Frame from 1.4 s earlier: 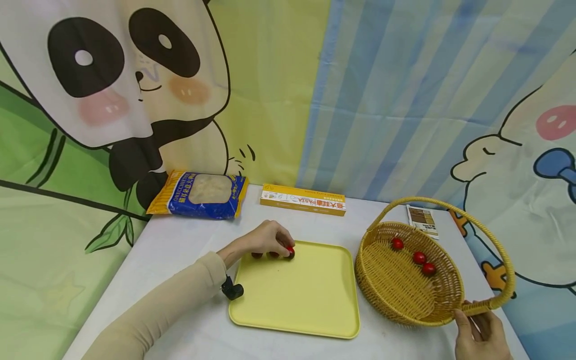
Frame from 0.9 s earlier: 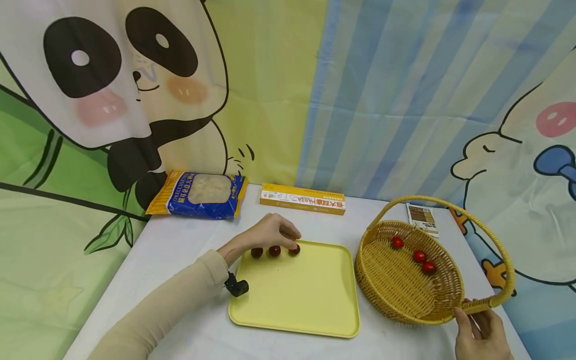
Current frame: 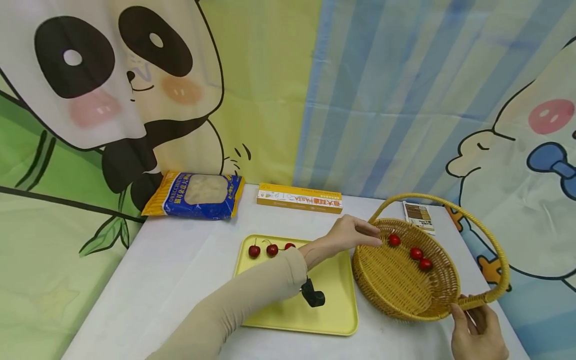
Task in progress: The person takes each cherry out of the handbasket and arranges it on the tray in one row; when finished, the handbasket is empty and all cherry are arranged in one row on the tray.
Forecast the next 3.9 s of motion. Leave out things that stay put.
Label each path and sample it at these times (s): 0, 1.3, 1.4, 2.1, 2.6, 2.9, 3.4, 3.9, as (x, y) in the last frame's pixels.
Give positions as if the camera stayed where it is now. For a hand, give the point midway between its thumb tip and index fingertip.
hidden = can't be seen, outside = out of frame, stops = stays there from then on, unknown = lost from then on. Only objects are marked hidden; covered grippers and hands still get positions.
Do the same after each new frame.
red cherry: (426, 264) (426, 264) (426, 264) (426, 264) (430, 269) (429, 282) stops
left hand: (381, 240) (427, 244) (427, 245) (430, 257) (431, 269) (433, 270) (433, 274) (434, 286)

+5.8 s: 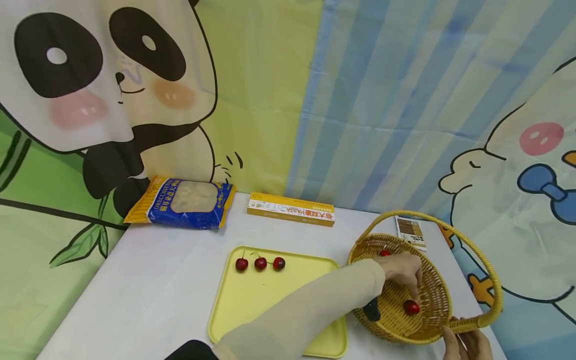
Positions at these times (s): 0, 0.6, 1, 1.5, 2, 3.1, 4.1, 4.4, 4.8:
red cherry: (411, 307) (410, 308) (411, 308) (409, 305) (412, 310) (398, 276) (319, 260) (304, 263) (295, 266)
left hand: (422, 295) (424, 308) (416, 312) (418, 303) (418, 312) (401, 279) (322, 263) (306, 266) (297, 271)

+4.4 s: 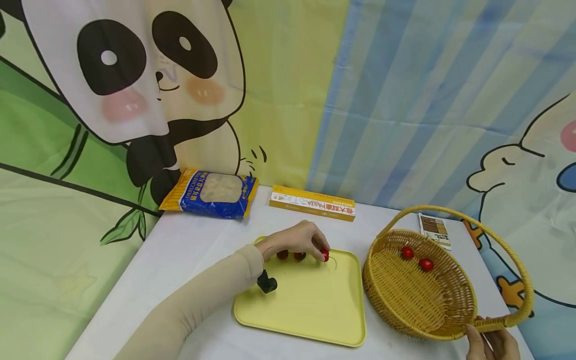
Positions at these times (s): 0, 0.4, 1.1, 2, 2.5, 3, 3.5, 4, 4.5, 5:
red cherry: (426, 265) (426, 265) (426, 265) (426, 265) (426, 265) (428, 268) (435, 271) (436, 272) (440, 263) (432, 257)
left hand: (326, 257) (318, 262) (368, 254) (439, 261) (437, 257) (436, 266) (437, 273) (437, 273) (442, 264) (434, 259)

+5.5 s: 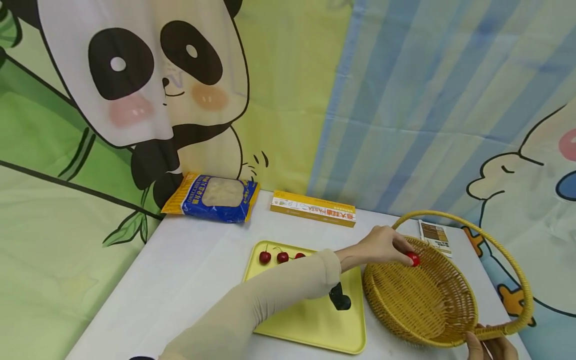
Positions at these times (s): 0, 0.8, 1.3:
red cherry: (412, 259) (362, 252) (343, 259)
left hand: (414, 260) (364, 254) (344, 261)

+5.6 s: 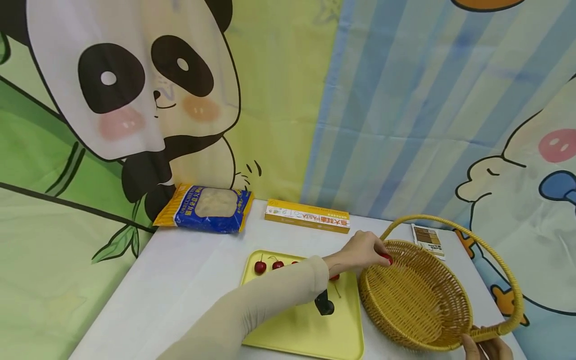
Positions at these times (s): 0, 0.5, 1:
red cherry: (387, 260) (370, 254) hidden
left hand: (389, 264) (372, 256) unknown

